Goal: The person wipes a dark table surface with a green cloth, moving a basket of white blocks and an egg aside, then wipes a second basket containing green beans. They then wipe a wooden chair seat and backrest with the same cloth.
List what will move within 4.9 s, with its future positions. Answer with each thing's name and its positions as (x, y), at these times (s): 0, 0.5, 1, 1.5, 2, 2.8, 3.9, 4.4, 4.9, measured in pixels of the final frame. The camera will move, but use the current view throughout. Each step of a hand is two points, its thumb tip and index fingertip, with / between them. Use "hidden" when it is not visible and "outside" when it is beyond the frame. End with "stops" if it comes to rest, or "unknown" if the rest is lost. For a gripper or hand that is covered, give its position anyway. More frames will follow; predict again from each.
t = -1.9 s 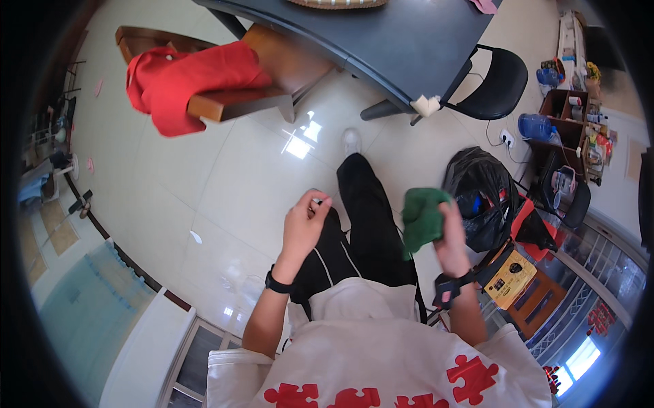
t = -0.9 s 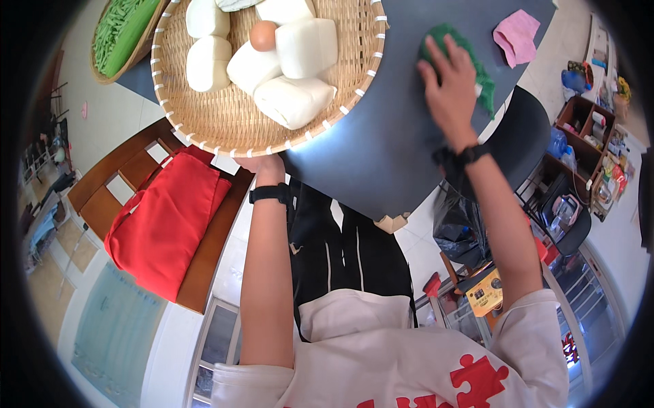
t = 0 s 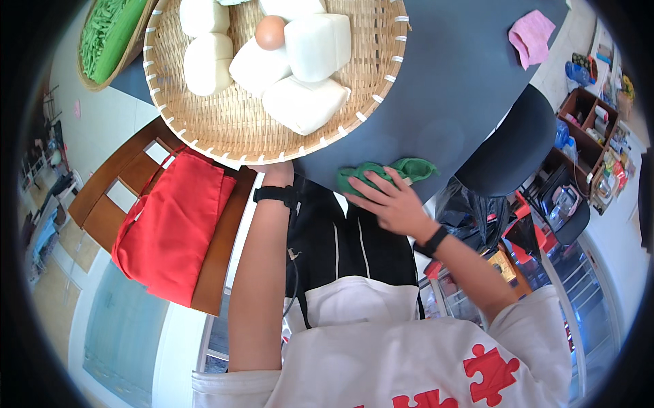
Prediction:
green cloth: (383, 173) (358, 170) (477, 113) (413, 171) (381, 183) (375, 150) outside outside outside
woven basket of white buns and an egg: hidden hidden hidden hidden (279, 56) (285, 49) (289, 61) (289, 70) (292, 72)
right hand: (379, 206)/(351, 194) (349, 206)/(324, 193) (469, 138)/(469, 112) (421, 197)/(400, 182) (377, 209)/(346, 193) (387, 175)/(356, 162) outside outside outside

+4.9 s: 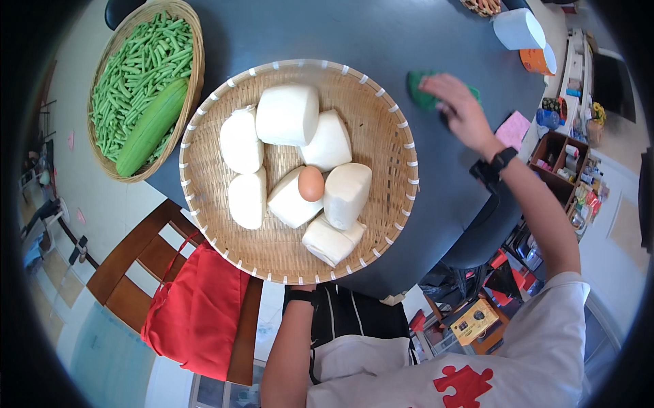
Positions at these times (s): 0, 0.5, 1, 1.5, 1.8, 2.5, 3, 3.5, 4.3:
green cloth: (430, 89) (364, 18) (443, 109) (442, 209) (423, 275) (413, 256) (431, 214) (478, 181) (482, 169)
woven basket of white buns and an egg: (298, 171) (302, 169) (310, 167) (307, 162) (306, 160) (305, 157) (301, 157) (296, 155) (290, 154)
left hand: (290, 242)/(301, 232) (292, 244)/(303, 233) (297, 241)/(308, 230) (294, 241)/(305, 230) (292, 238)/(304, 227) (288, 233)/(301, 221) (284, 233)/(296, 221) (281, 232)/(294, 220) (279, 224)/(291, 213)
right hand: (443, 100)/(427, 77) (369, 24)/(352, 8) (460, 127)/(449, 105) (437, 226)/(419, 210) (445, 288)/(424, 277) (423, 266)/(416, 251) (430, 233)/(436, 218) (476, 194)/(482, 183) (478, 182)/(486, 171)

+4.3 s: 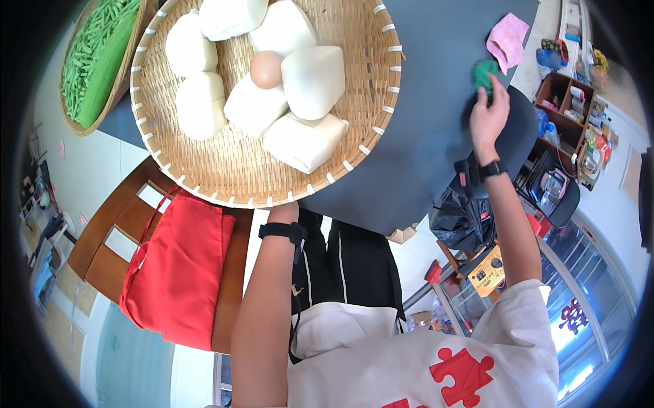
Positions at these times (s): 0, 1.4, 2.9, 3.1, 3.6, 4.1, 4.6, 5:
green cloth: (485, 74) (442, 106) outside outside (256, 15) (235, 145) (222, 91) (222, 104)
woven basket of white buns and an egg: (266, 84) (273, 80) (251, 139) (211, 145) (133, 199) (122, 215) (132, 211) (139, 204)
left hand: (260, 160)/(275, 149) (252, 167)/(262, 152) (255, 266)/(228, 238) (232, 282)/(214, 253) (185, 305)/(181, 275) (178, 314)/(175, 287) (179, 312)/(179, 289) (181, 311)/(181, 286)
right hand: (483, 89)/(489, 76) (400, 105)/(391, 84) outside (279, 14)/outside (278, 34)/(255, 21) (221, 189)/(203, 184) (189, 119)/(175, 111) (267, 108)/(234, 91)

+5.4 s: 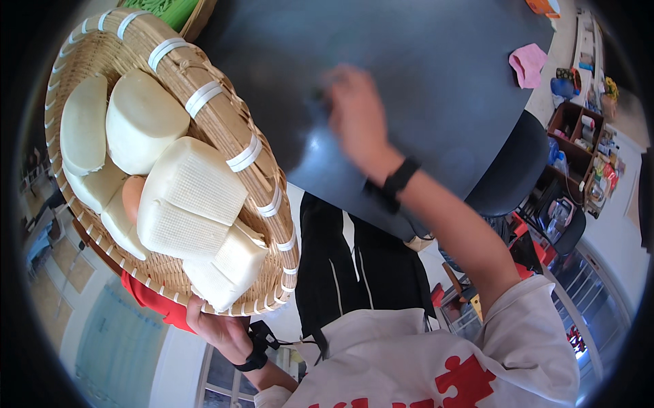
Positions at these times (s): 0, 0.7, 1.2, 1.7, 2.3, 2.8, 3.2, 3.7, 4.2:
green cloth: (325, 97) (370, 101) (316, 79) (362, 127) (407, 182) (396, 238) (462, 196) (381, 230) (367, 237)
woven basket of white buns and an egg: (171, 169) (173, 165) (167, 167) (203, 165) (238, 153) (250, 147) (253, 147) (260, 142) (245, 153)
left hand: (194, 293)/(194, 267) (199, 293)/(191, 264) (185, 289)/(187, 265) (194, 289)/(195, 262) (216, 275)/(203, 245) (223, 261)/(207, 229) (225, 254)/(209, 223) (238, 238)/(222, 208) (245, 226)/(248, 202)
right hand: (339, 104)/(326, 82) (325, 100)/(310, 72) (278, 92)/(264, 66) (378, 139)/(356, 119) (430, 186)/(406, 171) (377, 251)/(360, 235) (454, 219)/(464, 202) (391, 248)/(378, 232) (372, 255)/(357, 236)

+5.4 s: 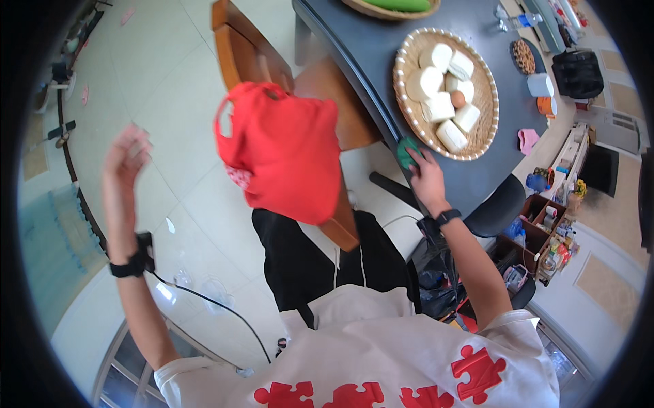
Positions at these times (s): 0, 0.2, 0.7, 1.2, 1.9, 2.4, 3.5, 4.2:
green cloth: (409, 153) (422, 175) (348, 275) (307, 182) (250, 35) (328, 30) (350, 46) (368, 68)
wicker basket of green beans and a gourd: (393, 4) (393, 4) (393, 4) (393, 4) (393, 4) (393, 4) (354, 4) outside
left hand: (120, 147)/(135, 129) (153, 187)/(162, 180) (145, 120)/(154, 117) (160, 36)/(169, 35) outside outside (308, 6)/(316, 2) outside
right hand: (415, 168)/(410, 150) (427, 180)/(426, 161) (348, 271)/(355, 259) (251, 197)/(256, 189) (242, 47)/(259, 31) (328, 27)/(343, 31) (342, 46)/(360, 46) (358, 68)/(372, 75)

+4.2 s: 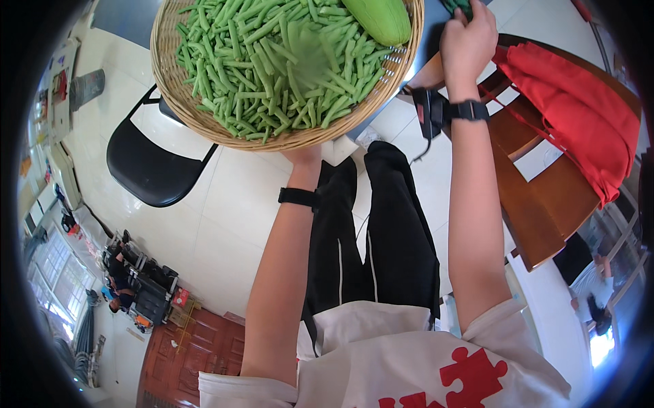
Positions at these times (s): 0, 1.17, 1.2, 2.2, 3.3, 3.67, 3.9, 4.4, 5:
green cloth: (458, 8) (431, 42) (429, 43) (407, 95) (415, 87) (379, 136) (415, 85) (394, 116) (361, 131)
left hand: (300, 113)/(285, 101) (309, 112)/(291, 97) (308, 111)/(291, 96) (284, 108)/(269, 95) (294, 102)/(273, 90) (293, 102)/(279, 90) (293, 101)/(278, 90) (285, 99)/(270, 90) (273, 96)/(260, 87)
right hand: (465, 22)/(470, 3) (435, 60)/(440, 36) (430, 67)/(436, 41) (427, 74)/(429, 72) (424, 74)/(431, 69) (384, 122)/(389, 110) (422, 75)/(427, 71) (408, 104)/(408, 95) (372, 114)/(371, 109)

